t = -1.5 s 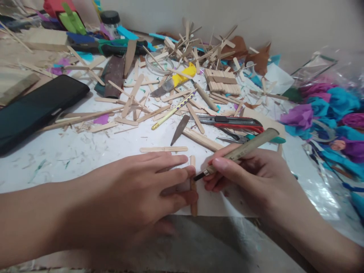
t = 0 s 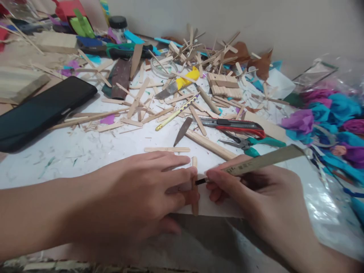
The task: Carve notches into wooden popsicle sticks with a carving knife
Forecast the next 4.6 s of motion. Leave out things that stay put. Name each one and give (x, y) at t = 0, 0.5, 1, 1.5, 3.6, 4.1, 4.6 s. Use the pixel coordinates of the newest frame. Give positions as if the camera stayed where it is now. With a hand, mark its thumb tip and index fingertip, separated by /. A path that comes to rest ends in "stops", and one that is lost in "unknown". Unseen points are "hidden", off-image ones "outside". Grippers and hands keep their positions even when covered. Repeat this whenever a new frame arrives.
wooden-handled carving knife: (248, 166) (243, 162) (244, 163) (248, 168) hidden (261, 180) (232, 157)
notched wooden popsicle stick: (195, 186) (195, 186) (195, 186) (195, 185) (185, 195) (181, 189) (181, 188)
left hand: (188, 230)/(192, 198) (185, 226)/(189, 199) (185, 229)/(191, 199) (187, 231)/(196, 198) (163, 180)/(168, 195) (174, 180)/(170, 196) (166, 178)/(165, 199)
right hand: (203, 169)/(213, 185) (198, 172)/(214, 187) (204, 165)/(214, 180) (211, 169)/(215, 184) unknown

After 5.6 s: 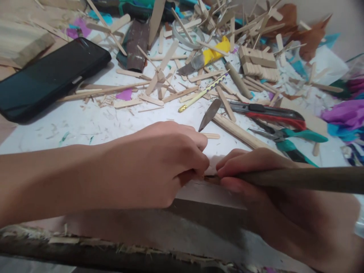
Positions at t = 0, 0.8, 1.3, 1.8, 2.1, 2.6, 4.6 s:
wooden-handled carving knife: (287, 179) (296, 154) (285, 153) (316, 206) (340, 249) (286, 219) hidden
notched wooden popsicle stick: (206, 179) (207, 179) (207, 179) (203, 203) (200, 218) (201, 221) (201, 214)
left hand: (189, 168)/(182, 188) (193, 173)/(191, 186) (193, 169)/(189, 186) unknown
right hand: (216, 177)/(214, 182) (222, 164)/(231, 173) (223, 157)/(230, 169) unknown

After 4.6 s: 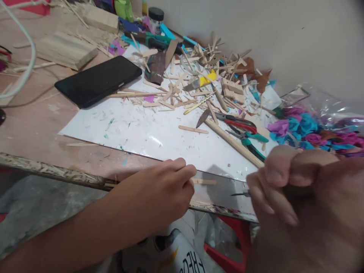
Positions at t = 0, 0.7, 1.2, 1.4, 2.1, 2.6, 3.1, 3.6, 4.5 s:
wooden-handled carving knife: (248, 194) (222, 183) (212, 176) (211, 176) (210, 175) (206, 175) (203, 175) (208, 171) (211, 173)
left hand: (178, 201)/(178, 201) (176, 188)/(177, 194) (178, 190)/(178, 193) (179, 190)/(179, 193) (180, 190)/(177, 194) (179, 191)/(176, 197) (179, 189)/(178, 196) (175, 187)/(176, 195) (173, 189)/(176, 196)
right hand: outside/(292, 175) (290, 112)/(259, 166) (252, 110)/(245, 159) (255, 108)/(245, 160) (257, 107)/(246, 161) (227, 110)/(233, 158) (219, 112)/(219, 156) (237, 104)/(235, 149) (239, 109)/(240, 153)

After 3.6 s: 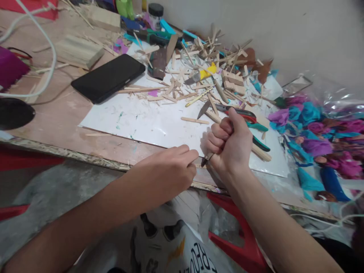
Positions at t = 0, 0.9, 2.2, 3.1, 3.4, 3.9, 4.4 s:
left hand: (179, 172)/(180, 179) (178, 174)/(181, 179) (182, 172)/(186, 176) (184, 172)/(185, 177) (185, 173)/(187, 175) (185, 175)/(187, 177) (182, 175)/(182, 182)
right hand: (234, 93)/(233, 135) (235, 97)/(238, 137) (238, 92)/(239, 140) (240, 92)/(236, 141) (226, 93)/(231, 136) (234, 94)/(235, 137) (203, 95)/(215, 131)

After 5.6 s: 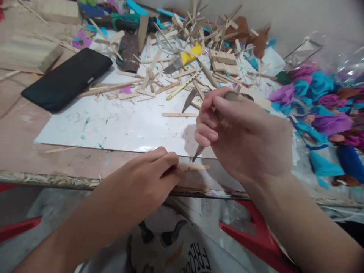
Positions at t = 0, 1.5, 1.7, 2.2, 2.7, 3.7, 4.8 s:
wooden-handled carving knife: (212, 125) (236, 186) (240, 178) (239, 169) (236, 164) (246, 175) (243, 193)
left hand: (167, 179)/(173, 182) (178, 192)/(186, 183) (177, 194)/(185, 184) (177, 187)/(179, 186) (179, 187)/(171, 195) (177, 186)/(182, 180) (179, 187)/(182, 181)
right hand: (208, 95)/(217, 114) (214, 181)/(210, 172) (209, 173)/(207, 172) (193, 166)/(198, 179) (189, 171)/(199, 188) (200, 176)/(202, 182) (206, 187)/(199, 186)

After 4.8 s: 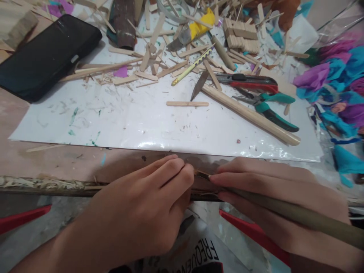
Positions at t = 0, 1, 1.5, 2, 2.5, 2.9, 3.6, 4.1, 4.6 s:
wooden-handled carving knife: (276, 208) (281, 168) (277, 182) (256, 205) (241, 222) (251, 218) (261, 151) (259, 155) (260, 154)
right hand: (222, 193)/(215, 194) (217, 172)/(217, 176) (208, 181)/(215, 185) unknown

